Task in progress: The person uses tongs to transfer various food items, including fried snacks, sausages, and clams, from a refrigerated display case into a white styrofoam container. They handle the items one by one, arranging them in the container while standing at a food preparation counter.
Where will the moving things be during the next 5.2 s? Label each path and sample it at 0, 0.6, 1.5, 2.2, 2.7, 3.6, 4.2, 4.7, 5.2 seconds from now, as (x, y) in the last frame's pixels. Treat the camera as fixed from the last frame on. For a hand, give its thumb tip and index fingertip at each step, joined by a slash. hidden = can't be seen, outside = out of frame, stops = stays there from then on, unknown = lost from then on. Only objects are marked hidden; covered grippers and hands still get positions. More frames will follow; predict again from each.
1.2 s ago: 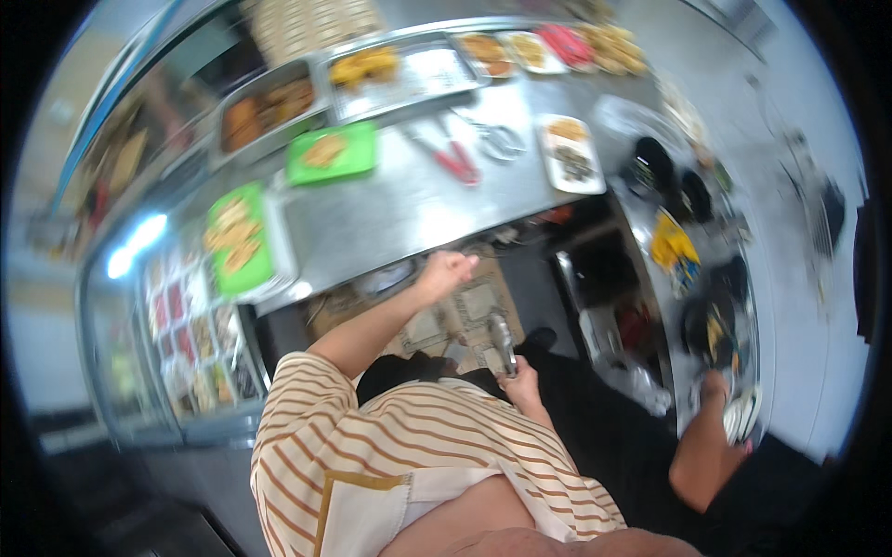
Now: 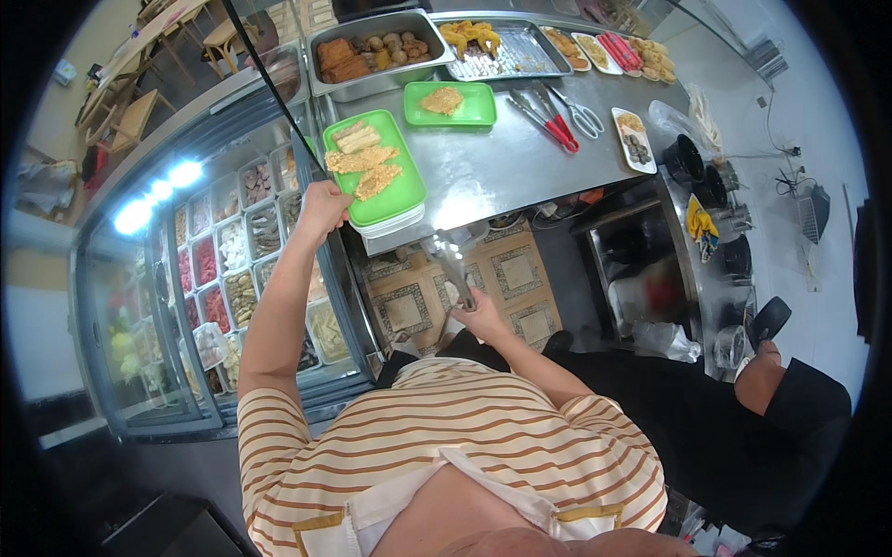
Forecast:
green tray with several fried snacks: (374, 167) (398, 161) (519, 162) (527, 159) (521, 165) (560, 167) (520, 151) stops
white tray with clams: hidden hidden (355, 175) (373, 167) (368, 172) (512, 196) (495, 174) (496, 166) (496, 166)
metal tongs: (452, 272) (469, 272) (527, 266) (582, 176) (590, 180) (631, 182) (587, 162) (602, 169) (609, 170)
left hand: (348, 197)/(342, 203) (363, 190)/(359, 191) (494, 182)/(491, 180) (356, 208)/(343, 213) (342, 221)/(341, 221) (474, 199)/(478, 199) (465, 153)/(459, 147) (438, 225)/(438, 216) (390, 282)/(391, 274)
right hand: (451, 311)/(459, 303) (468, 309)/(478, 303) (513, 302)/(520, 297) (552, 190)/(565, 206) (556, 197)/(559, 196) (598, 199)/(606, 195) (556, 177)/(560, 178) (570, 180)/(573, 189) (570, 174)/(578, 179)

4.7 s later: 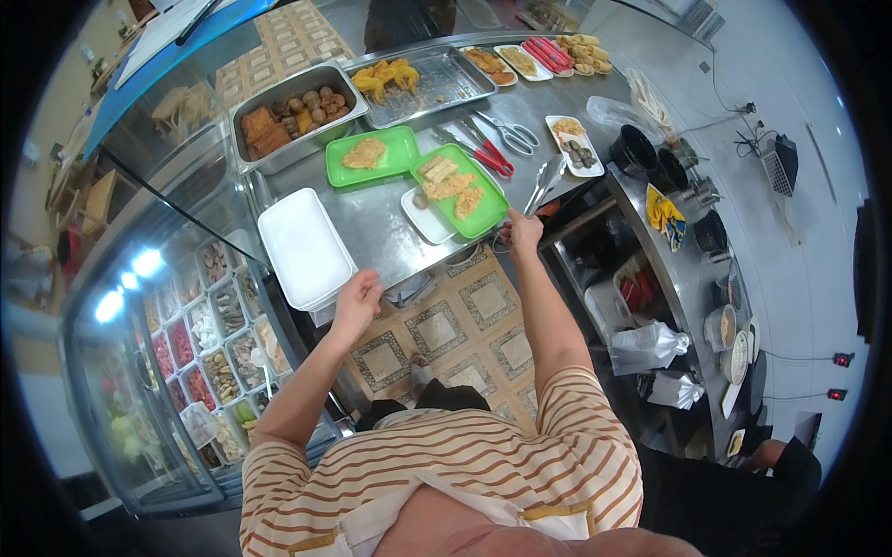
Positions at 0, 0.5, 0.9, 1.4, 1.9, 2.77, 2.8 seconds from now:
metal tongs: (544, 188) (549, 189) (286, 345) (291, 427) hidden hidden hidden
sliding glass display case door: (146, 384) (146, 384) (146, 384) (155, 443) (155, 398) (185, 364) (188, 362)
left hand: (380, 286)/(379, 276) (343, 351)/(344, 343) (287, 386)/(284, 376) (166, 441)/(158, 436) (158, 377)/(162, 371) (204, 332)/(206, 322) (208, 329)/(211, 319)
right hand: (511, 208)/(517, 216) (508, 203)/(519, 205) (325, 381)/(313, 348) (296, 411)/(293, 404) (313, 400)/(303, 389) (391, 402)/(391, 404) (392, 402)/(392, 404)

